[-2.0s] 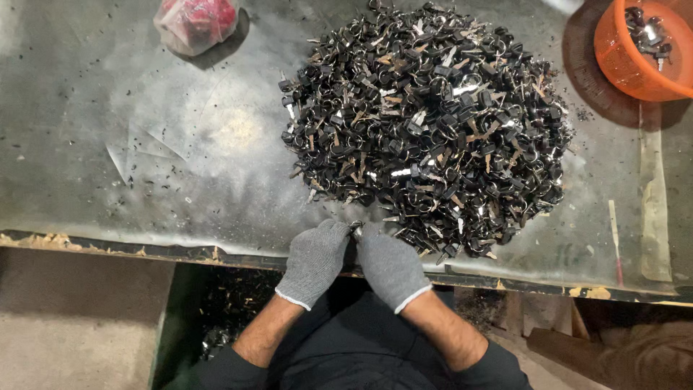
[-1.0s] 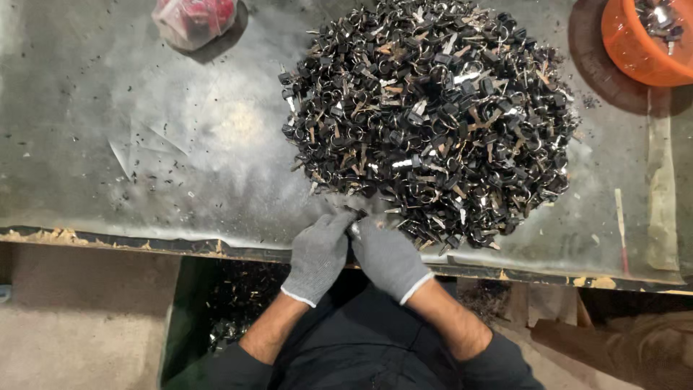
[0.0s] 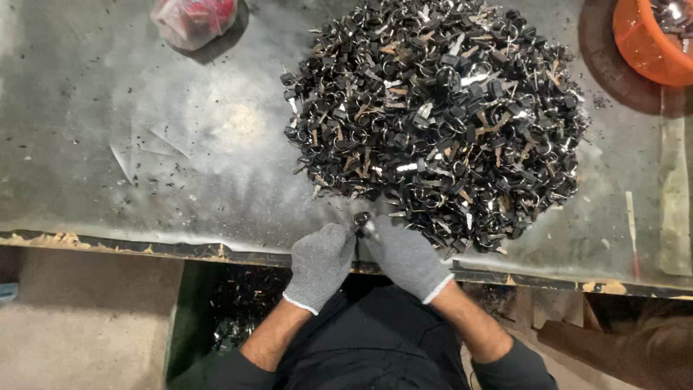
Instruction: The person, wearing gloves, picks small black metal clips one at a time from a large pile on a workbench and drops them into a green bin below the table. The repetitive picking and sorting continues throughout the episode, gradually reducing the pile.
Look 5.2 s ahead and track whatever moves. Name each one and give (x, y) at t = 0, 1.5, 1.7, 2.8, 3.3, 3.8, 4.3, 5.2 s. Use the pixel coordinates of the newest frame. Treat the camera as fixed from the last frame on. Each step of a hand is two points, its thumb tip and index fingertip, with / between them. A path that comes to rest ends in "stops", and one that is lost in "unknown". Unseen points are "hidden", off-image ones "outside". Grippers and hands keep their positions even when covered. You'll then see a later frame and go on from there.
black-headed keys on a ring: hidden (354, 204) (356, 212) (361, 209) (363, 212) (369, 219) stops
left hand: (352, 237)/(346, 239) (355, 226)/(350, 209) (351, 229)/(347, 221) (350, 232)/(353, 222) (353, 231)/(354, 225) (359, 232)/(359, 211) (356, 233)/(356, 231) (357, 240)/(357, 230)
right hand: (363, 247)/(375, 228) (361, 229)/(375, 217) (371, 237)/(388, 204) (370, 237)/(377, 213) (384, 229)/(390, 216) (373, 246)/(383, 234) (375, 238)/(386, 226) (375, 253)/(391, 210)

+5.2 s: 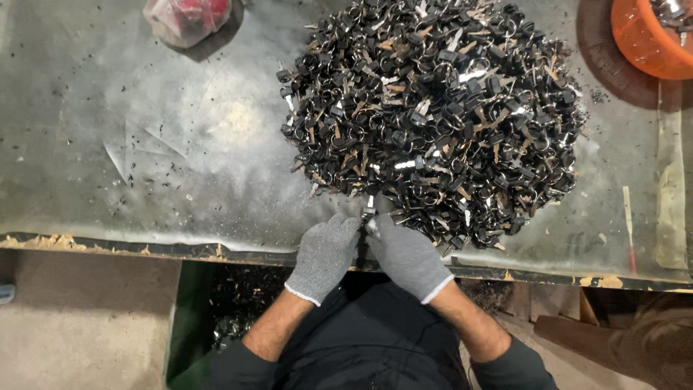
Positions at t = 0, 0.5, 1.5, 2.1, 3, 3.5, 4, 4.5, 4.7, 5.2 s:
black-headed keys on a ring: (367, 214) (363, 214) (363, 225) (365, 220) (362, 215) (356, 215) stops
left hand: (355, 238)/(355, 228) (354, 233)/(357, 224) (350, 242)/(349, 237) (354, 238)/(350, 237) (349, 230)/(344, 229) (347, 232)/(347, 227) (350, 230)/(343, 227) (347, 229)/(341, 197) (348, 234)/(350, 224) (350, 229)/(350, 220)
right hand: (374, 250)/(389, 207) (372, 238)/(387, 198) (373, 249)/(382, 229) (372, 247)/(385, 200) (364, 243)/(374, 219) (379, 232)/(382, 227) (375, 237)/(380, 224) (368, 245)/(373, 206) (374, 233)/(378, 221) (372, 232)/(382, 220)

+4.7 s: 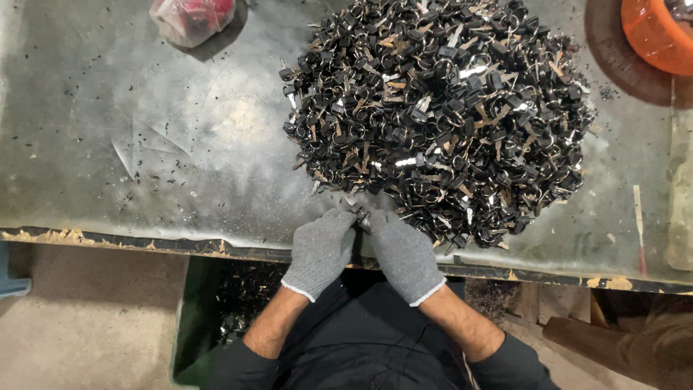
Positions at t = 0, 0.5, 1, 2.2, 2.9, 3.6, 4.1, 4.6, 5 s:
small metal trimming blade: (366, 221) (366, 219) (367, 221) (364, 226) (370, 227) (370, 238) (368, 235) (375, 222) (366, 239)
black-headed keys on a ring: hidden hidden hidden hidden hidden hidden (313, 178) (329, 207) (288, 206)
left hand: (350, 232)/(353, 222) (353, 227)/(353, 218) (354, 228)/(362, 207) (350, 230)/(362, 214) (352, 233)/(352, 230) (300, 245)/(286, 238) (323, 197)/(310, 195) (360, 231)/(363, 217) (312, 234)/(304, 224)
right hand: (377, 231)/(381, 219) (374, 230)/(384, 218) (377, 234)/(391, 197) (366, 239)/(376, 220) (357, 245)/(362, 222) (371, 253)/(371, 210) (365, 251)/(376, 224) (378, 255)/(379, 238) (364, 257)/(371, 218)

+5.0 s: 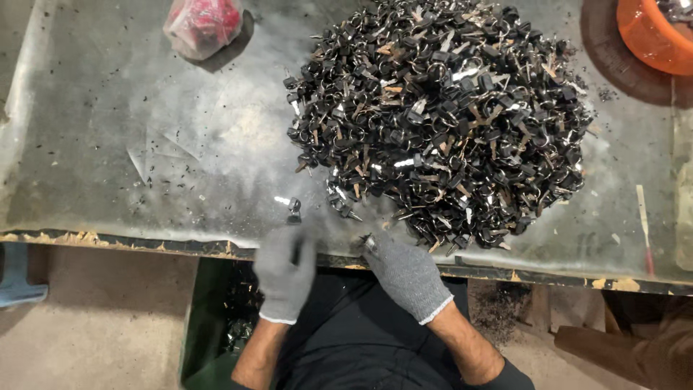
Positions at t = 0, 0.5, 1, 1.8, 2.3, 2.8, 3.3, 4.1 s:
small metal trimming blade: (369, 242) (369, 209) (382, 232) (377, 225) (375, 229) (370, 226) (369, 228) (376, 228)
black-headed keys on a ring: (292, 209) (338, 216) (360, 217) (362, 219) (369, 212) (373, 213) (366, 214) (371, 219)
left hand: (316, 236)/(308, 226) (333, 227)/(335, 211) (362, 229)/(358, 208) (358, 232)/(356, 219) (355, 235)/(359, 224) (358, 232)/(358, 221) (352, 233)/(359, 212) (356, 236)/(354, 234)
right hand: (368, 259)/(374, 221) (365, 220)/(379, 212) (378, 243)/(393, 227) (375, 239)/(384, 221) (375, 246)/(385, 228) (374, 238)/(388, 224) (363, 242)/(374, 232) (373, 241)/(387, 227)

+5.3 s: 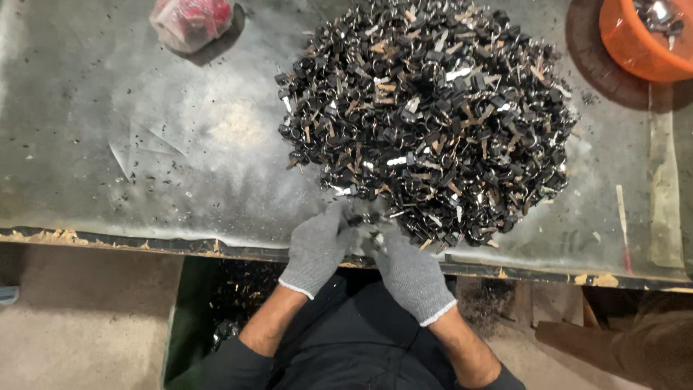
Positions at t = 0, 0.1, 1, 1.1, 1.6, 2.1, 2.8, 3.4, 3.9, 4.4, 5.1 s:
small metal trimming blade: (379, 241) (373, 235) (362, 225) (361, 224) (367, 228) (369, 233) (366, 230) (364, 225) (366, 228) (361, 227) (358, 234)
left hand: (355, 231)/(347, 209) (349, 232)/(347, 213) (345, 231)/(347, 221) (348, 231)/(352, 217) (349, 233)/(352, 223) (348, 236)/(353, 224) (347, 236)/(353, 227) (349, 234)/(352, 223) (349, 234)/(352, 222) (343, 236)/(356, 217) (347, 239)/(345, 236)
right hand: (375, 250)/(387, 231) (372, 250)/(389, 233) (374, 235)/(382, 229) (369, 237)/(372, 227) (366, 244)/(377, 227) (369, 244)/(378, 230) (374, 239)/(384, 218) (369, 240)/(382, 199) (365, 236)/(379, 203) (373, 238)/(379, 224) (370, 240)/(379, 236)

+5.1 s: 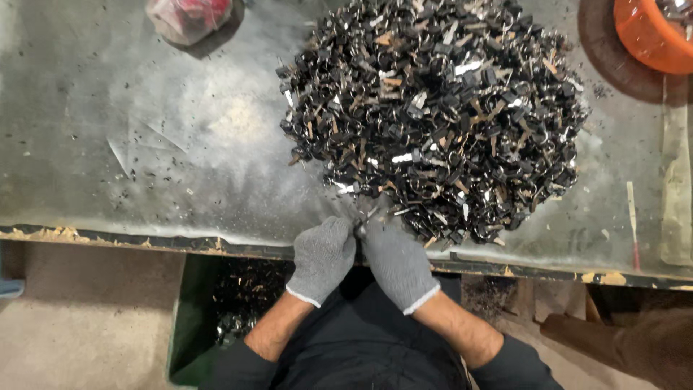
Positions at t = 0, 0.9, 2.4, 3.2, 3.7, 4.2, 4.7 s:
small metal trimming blade: (362, 231) (366, 228) (379, 221) (367, 223) (368, 228) (366, 237) (371, 224)
left hand: (350, 236)/(348, 233) (349, 237)/(347, 229) (347, 231)/(342, 229) (348, 227)/(340, 228) (357, 203)/(359, 179) (353, 218)/(355, 201) (353, 226)/(351, 215)
right hand: (374, 237)/(382, 233) (368, 235)/(387, 191) (379, 238)/(391, 233) (370, 237)/(383, 205) (367, 240)/(379, 203) (365, 244)/(370, 228) (368, 235)/(379, 222)

